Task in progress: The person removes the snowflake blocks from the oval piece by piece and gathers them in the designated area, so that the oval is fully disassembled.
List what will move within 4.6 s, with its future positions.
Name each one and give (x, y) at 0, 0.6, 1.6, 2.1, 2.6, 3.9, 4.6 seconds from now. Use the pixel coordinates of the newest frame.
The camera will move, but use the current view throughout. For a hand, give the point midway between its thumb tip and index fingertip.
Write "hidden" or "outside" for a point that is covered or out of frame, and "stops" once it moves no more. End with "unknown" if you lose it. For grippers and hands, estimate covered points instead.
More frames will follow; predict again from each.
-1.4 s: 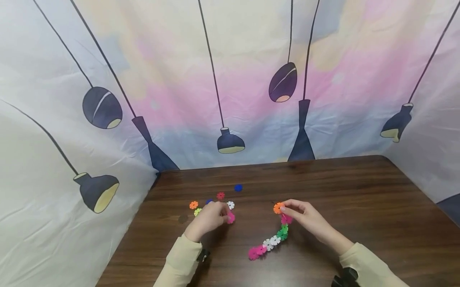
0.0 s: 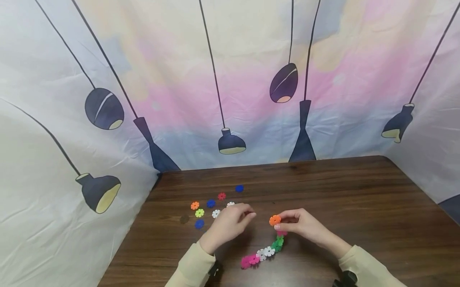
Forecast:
chain of linked snowflake blocks: (268, 252) (265, 258) (263, 258) (264, 243) (268, 235) (273, 231) (280, 226)
orange snowflake block: (275, 220) (274, 225) (268, 227) (270, 220) (273, 219) (250, 211) (238, 199)
pink snowflake block: (280, 229) hidden (274, 233) (276, 225) (277, 221) (283, 208) (286, 199)
pink snowflake block: (282, 234) (280, 239) hidden hidden hidden (287, 212) (293, 203)
light green snowflake block: (280, 240) (277, 246) (275, 248) hidden hidden hidden hidden
dark green snowflake block: (277, 246) (274, 252) (272, 253) (273, 238) hidden (282, 226) (290, 218)
left hand: (250, 216) (266, 227) (264, 235) (265, 228) (266, 224) (248, 217) (233, 208)
right hand: (270, 227) (266, 231) (264, 237) (265, 227) (266, 223) (274, 211) (280, 203)

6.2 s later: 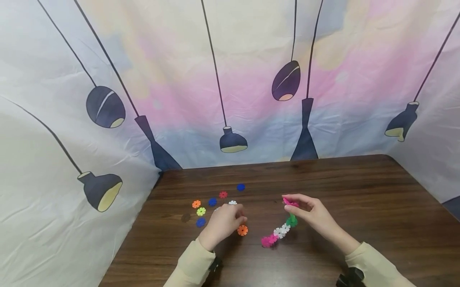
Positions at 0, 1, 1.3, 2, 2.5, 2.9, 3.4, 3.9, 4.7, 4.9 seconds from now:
chain of linked snowflake blocks: (283, 230) (289, 236) (281, 232) (287, 227) (290, 227) (292, 226) (286, 236) (293, 224) (302, 209) (302, 209)
pink snowflake block: (286, 201) (273, 198) (269, 196) (266, 197) (266, 198) (267, 200) (260, 210) (206, 192) (255, 191) (256, 195)
pink snowflake block: (293, 204) (281, 199) (276, 198) (273, 197) (274, 197) (274, 198) (267, 208) (280, 197) (298, 182) (298, 182)
light green snowflake block: hidden hidden hidden (282, 206) (282, 206) (284, 205) (277, 215) (289, 205) (305, 191) (305, 191)
dark green snowflake block: (292, 222) (291, 219) (286, 217) (288, 212) (289, 212) (290, 211) (284, 221) (294, 211) (308, 197) (307, 197)
left hand: (240, 221) (264, 207) (262, 204) (260, 201) (260, 200) (261, 203) (253, 213) (204, 195) (250, 192) (250, 196)
right hand: (280, 204) (263, 204) (264, 201) (270, 200) (271, 200) (272, 201) (266, 210) unknown

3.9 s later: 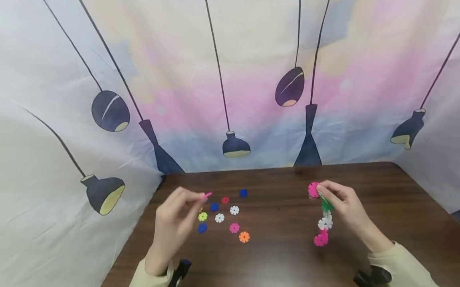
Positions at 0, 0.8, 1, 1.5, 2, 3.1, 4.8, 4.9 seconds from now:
chain of linked snowflake blocks: (295, 231) (305, 215) (305, 215) (304, 216) (302, 219) (292, 224) (286, 228) (289, 232)
pink snowflake block: (207, 195) (257, 196) (258, 201) (259, 205) (259, 207) hidden hidden (259, 208)
pink snowflake block: (282, 203) (301, 188) (300, 188) (299, 188) (297, 190) (276, 200) (272, 202) (258, 191)
light green snowflake block: (291, 211) (309, 197) (308, 197) (307, 197) (305, 200) (285, 207) (279, 209) (281, 210)
dark green snowflake block: (297, 217) (311, 203) (310, 203) (310, 203) (308, 205) (290, 212) (288, 214) (290, 215)
left hand: (205, 199) (252, 197) (252, 201) (252, 204) (251, 204) (268, 203) unknown

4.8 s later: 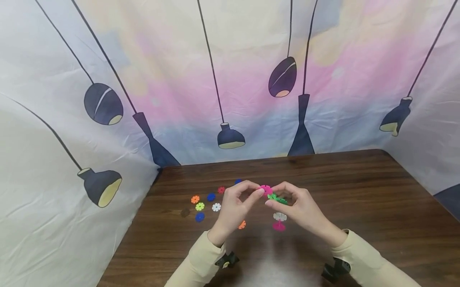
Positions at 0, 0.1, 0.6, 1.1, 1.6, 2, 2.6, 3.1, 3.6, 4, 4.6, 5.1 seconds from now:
chain of linked snowflake blocks: (280, 214) (282, 217) (292, 217) (299, 215) (299, 214) (300, 214) (301, 210) (297, 206) (291, 211) (284, 214) (288, 210) (305, 202)
pink snowflake block: (266, 191) (252, 180) (220, 165) (238, 183) (243, 195) (244, 202) stops
light green snowflake block: (272, 196) (275, 197) (284, 198) (288, 195) (286, 197) (286, 197) (285, 194) (281, 195) (274, 199) (272, 198) (263, 196) (226, 184)
dark green snowflake block: (281, 201) (283, 202) (290, 200) (297, 197) (295, 197) (295, 198) (294, 196) (289, 195) (284, 198) (279, 199) (279, 195) (298, 186)
right hand: (264, 201) (267, 202) (276, 201) (281, 195) (282, 197) (283, 197) (287, 200) (284, 198) (278, 200) (275, 200) (280, 198) (296, 191)

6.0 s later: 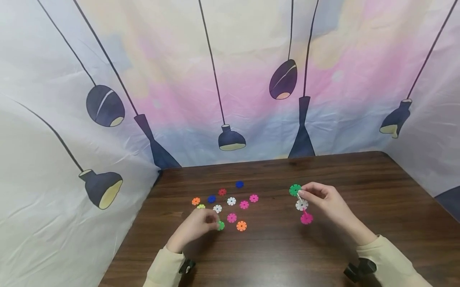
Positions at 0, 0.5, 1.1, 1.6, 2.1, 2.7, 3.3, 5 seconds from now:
chain of linked snowflake blocks: (301, 205) (301, 204) (300, 205) (295, 201) (285, 200) (278, 209) (276, 198) (288, 193)
dark green snowflake block: (295, 190) (296, 190) (294, 191) (289, 187) (277, 188) (270, 199) (265, 189) (247, 187)
left hand: (214, 226) (211, 228) (211, 225) (229, 202) (244, 193) (262, 205) (258, 194) (235, 184)
right hand: (294, 195) (295, 194) (292, 195) (288, 192) (276, 192) (268, 202) (266, 199) (280, 192)

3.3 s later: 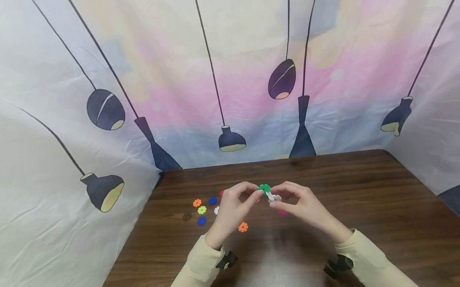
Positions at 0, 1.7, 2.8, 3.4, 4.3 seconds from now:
chain of linked snowflake blocks: (275, 199) (287, 193) (299, 181) (298, 183) (290, 188)
dark green snowflake block: (264, 189) (246, 187) (245, 183) (246, 193) (247, 194)
left hand: (257, 194) (234, 185) (239, 184) (235, 194) (242, 184)
right hand: (265, 200) (279, 192) (289, 182) (287, 184) (282, 188)

